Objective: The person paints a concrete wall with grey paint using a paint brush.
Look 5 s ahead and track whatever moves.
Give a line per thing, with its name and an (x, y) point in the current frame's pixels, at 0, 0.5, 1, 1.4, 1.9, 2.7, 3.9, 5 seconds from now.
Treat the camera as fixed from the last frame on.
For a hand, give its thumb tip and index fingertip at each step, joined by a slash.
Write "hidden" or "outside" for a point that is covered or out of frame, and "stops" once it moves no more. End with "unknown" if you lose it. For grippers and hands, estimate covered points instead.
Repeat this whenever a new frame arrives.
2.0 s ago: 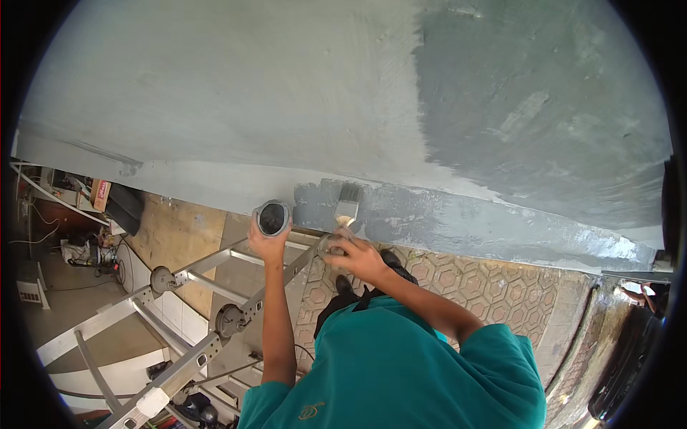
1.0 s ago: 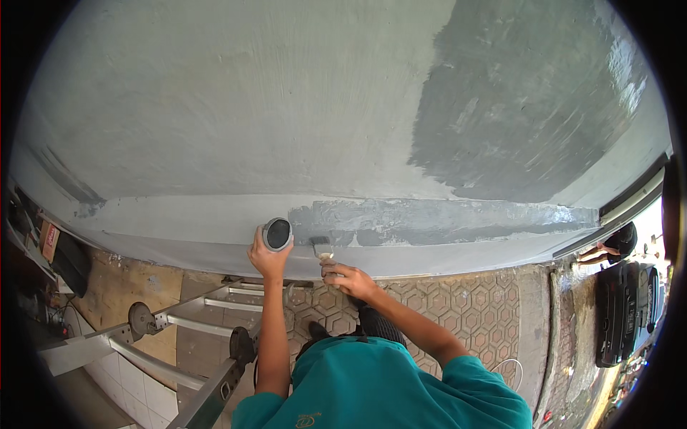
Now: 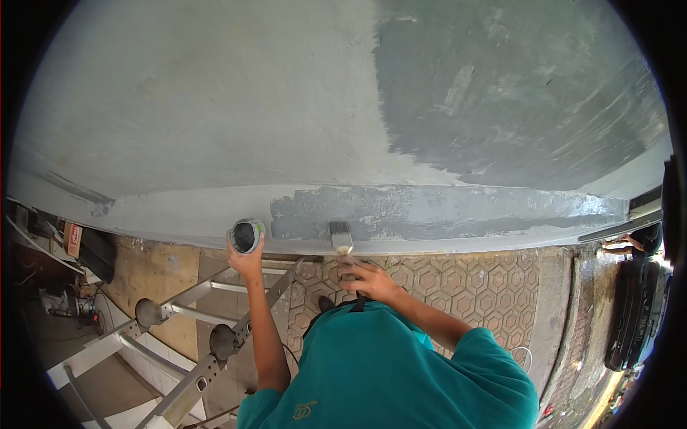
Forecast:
small grey paint cup: (246, 236) (254, 236) (251, 234) (254, 231) (255, 236) (308, 296) (312, 260) (393, 249)
paint brush with wooden handle: (342, 247) (339, 256) (339, 263) (340, 268) (363, 268) (387, 275) (368, 253) (485, 283)
left hand: (260, 235)/(230, 231) (270, 234)/(237, 232) (267, 234)/(236, 227) (272, 234)/(241, 225) (271, 238)/(243, 228) (324, 296)/(296, 287) (328, 267)/(304, 250) (392, 265)/(391, 233)
right hand: (354, 286)/(339, 286) (343, 294)/(330, 295) (342, 303)/(328, 301) (339, 310)/(329, 306) (352, 309)/(344, 306) (393, 317)/(385, 319) (364, 288)/(352, 286) (513, 300)/(517, 295)

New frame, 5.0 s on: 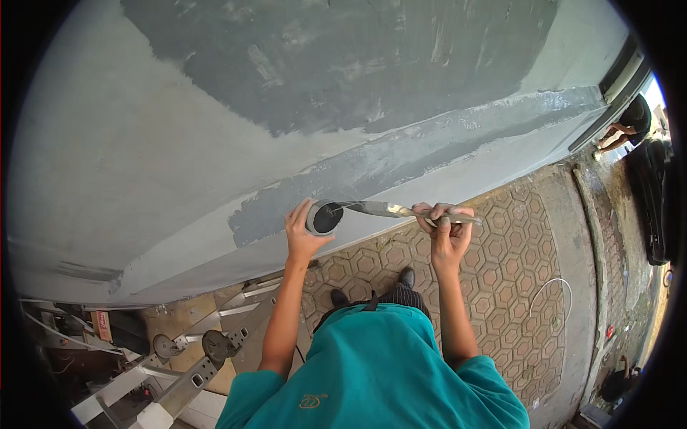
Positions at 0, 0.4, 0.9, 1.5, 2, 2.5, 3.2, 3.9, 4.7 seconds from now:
small grey paint cup: (323, 217) (331, 214) (333, 211) (279, 217) (227, 230) (220, 239) (252, 266) (243, 260) (253, 230)
paint brush with wooden handle: (397, 210) (381, 197) (357, 203) (348, 183) (345, 188) (383, 170) (395, 129) (378, 118) (365, 158)
left hand: (331, 232)/(312, 202) (342, 226)/(321, 197) (342, 224)/(326, 192) (294, 226)/(264, 209) (240, 231)/(215, 228) (232, 238)/(211, 237) (266, 263)/(242, 265) (257, 259)/(234, 260) (267, 234)/(248, 223)
right hand: (442, 217)/(449, 211) (405, 205)/(413, 194) (364, 209)/(365, 199) (388, 173)/(389, 172) (380, 198)/(375, 196) (412, 176)/(416, 178) (416, 134)/(425, 132) (404, 131)/(417, 130) (367, 170)/(366, 173)

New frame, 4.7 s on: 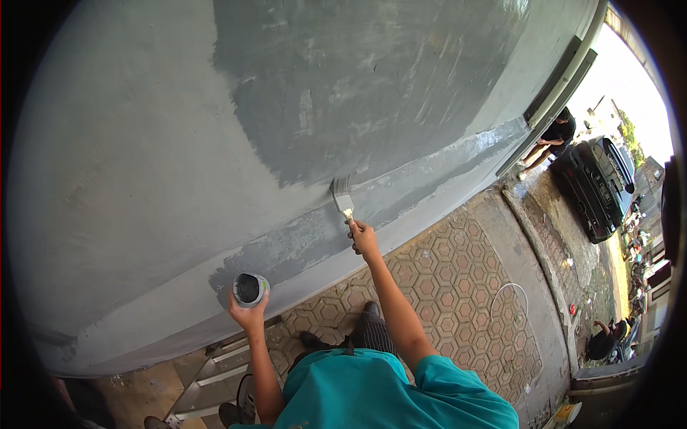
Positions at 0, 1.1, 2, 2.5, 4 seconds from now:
small grey paint cup: (249, 290) (272, 310) (249, 291) (242, 294) (284, 285)
paint brush with wooden handle: (347, 209) (361, 194) (347, 197) (342, 210) (373, 217)
left hand: (265, 292)/(242, 283) (287, 305)/(258, 308) (263, 290)/(237, 285) (258, 295)/(234, 288) (299, 283)/(271, 281)
right hand: (352, 220)/(348, 222) (376, 210)/(367, 208) (351, 199)/(347, 207) (349, 222)/(342, 225) (382, 226)/(378, 230)

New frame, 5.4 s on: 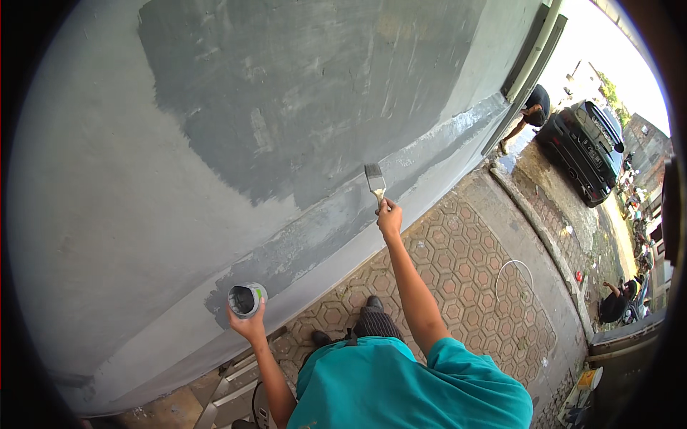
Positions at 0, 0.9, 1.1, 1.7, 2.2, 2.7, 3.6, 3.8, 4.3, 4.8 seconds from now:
small grey paint cup: (246, 300) (283, 324) (285, 329) (264, 328) (247, 298) (250, 295) (282, 307) (291, 317) (280, 313) (264, 364)
paint brush with wooden handle: (378, 190) (383, 177) (339, 217) (412, 169) (325, 224) (319, 250) (387, 195) (405, 167) (301, 259) (363, 197)
left hand: (261, 300)/(239, 295) (296, 319)/(268, 322) (299, 325)/(272, 328) (276, 324)/(253, 329) (257, 298)/(234, 297) (260, 294)/(239, 291) (296, 304)/(266, 305) (305, 314)/(276, 315) (296, 312)/(262, 312) (281, 361)/(249, 363)
right hand: (380, 200)/(379, 199) (380, 197)/(386, 191) (347, 234)/(349, 228) (409, 183)/(411, 181) (328, 238)/(331, 229) (322, 262)/(323, 256) (392, 206)/(390, 206) (402, 182)/(403, 182) (319, 264)/(316, 258) (355, 214)/(358, 208)

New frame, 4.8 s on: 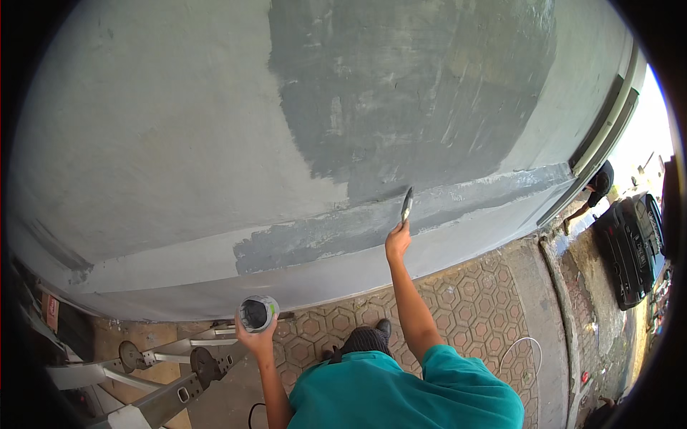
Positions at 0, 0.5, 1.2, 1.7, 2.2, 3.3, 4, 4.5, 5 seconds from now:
small grey paint cup: (257, 313) (254, 308) (263, 305) (252, 318) (266, 304) (330, 300) (403, 341) (423, 375) (396, 403)
paint brush with wooden handle: (406, 210) (353, 217) (327, 222) (302, 237) (434, 216) (411, 277) (449, 308) (460, 330) (460, 359)
left hand: (273, 317)/(244, 307) (270, 311)/(241, 301) (277, 309)/(251, 301) (267, 321)/(240, 312) (278, 304)/(255, 300) (342, 309)/(325, 288) (415, 348)/(398, 334) (434, 379)/(419, 368) (408, 406)/(390, 396)
right hand: (394, 223)/(399, 220) (357, 231)/(358, 227) (334, 237)/(334, 233) (311, 249)/(312, 244) (426, 228)/(429, 226) (413, 291)/(405, 290) (451, 326)/(443, 323) (465, 343)/(456, 341) (463, 370)/(454, 366)

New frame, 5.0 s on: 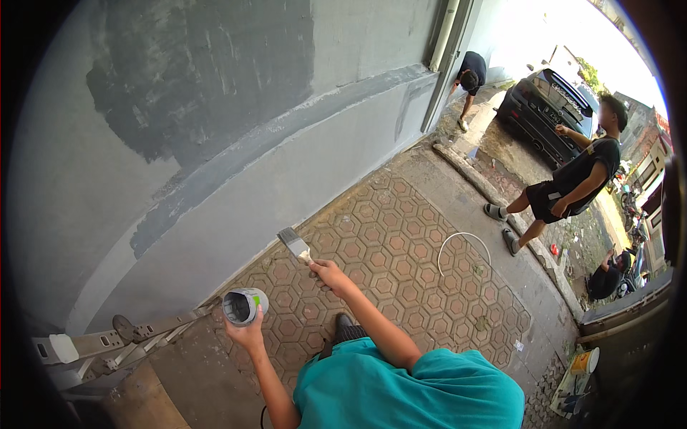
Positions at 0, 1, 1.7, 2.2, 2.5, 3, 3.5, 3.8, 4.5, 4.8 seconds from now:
small grey paint cup: (244, 306) (248, 336) (250, 335) (254, 333) (254, 332) (254, 329) (255, 325) (255, 320) (256, 314) (256, 313)
paint brush with wooden handle: (303, 253) (323, 288) (326, 288) (333, 289) (333, 289) (335, 288) (335, 284) (336, 280) (336, 275) (337, 273)
left hand: (258, 307)/(235, 299) (262, 338)/(237, 330) (265, 338)/(238, 329) (268, 337)/(242, 328) (269, 336)/(243, 327) (270, 332)/(243, 323) (269, 327)/(243, 318) (269, 322)/(244, 313) (269, 315)/(244, 307) (269, 315)/(244, 306)
right hand: (309, 262)/(307, 264) (327, 297)/(325, 300) (331, 298)/(328, 302) (337, 298)/(335, 304) (338, 297)/(337, 304) (339, 296)/(338, 302) (340, 292)/(337, 296) (341, 288)/(339, 294) (340, 282)/(340, 289) (340, 281)/(339, 289)

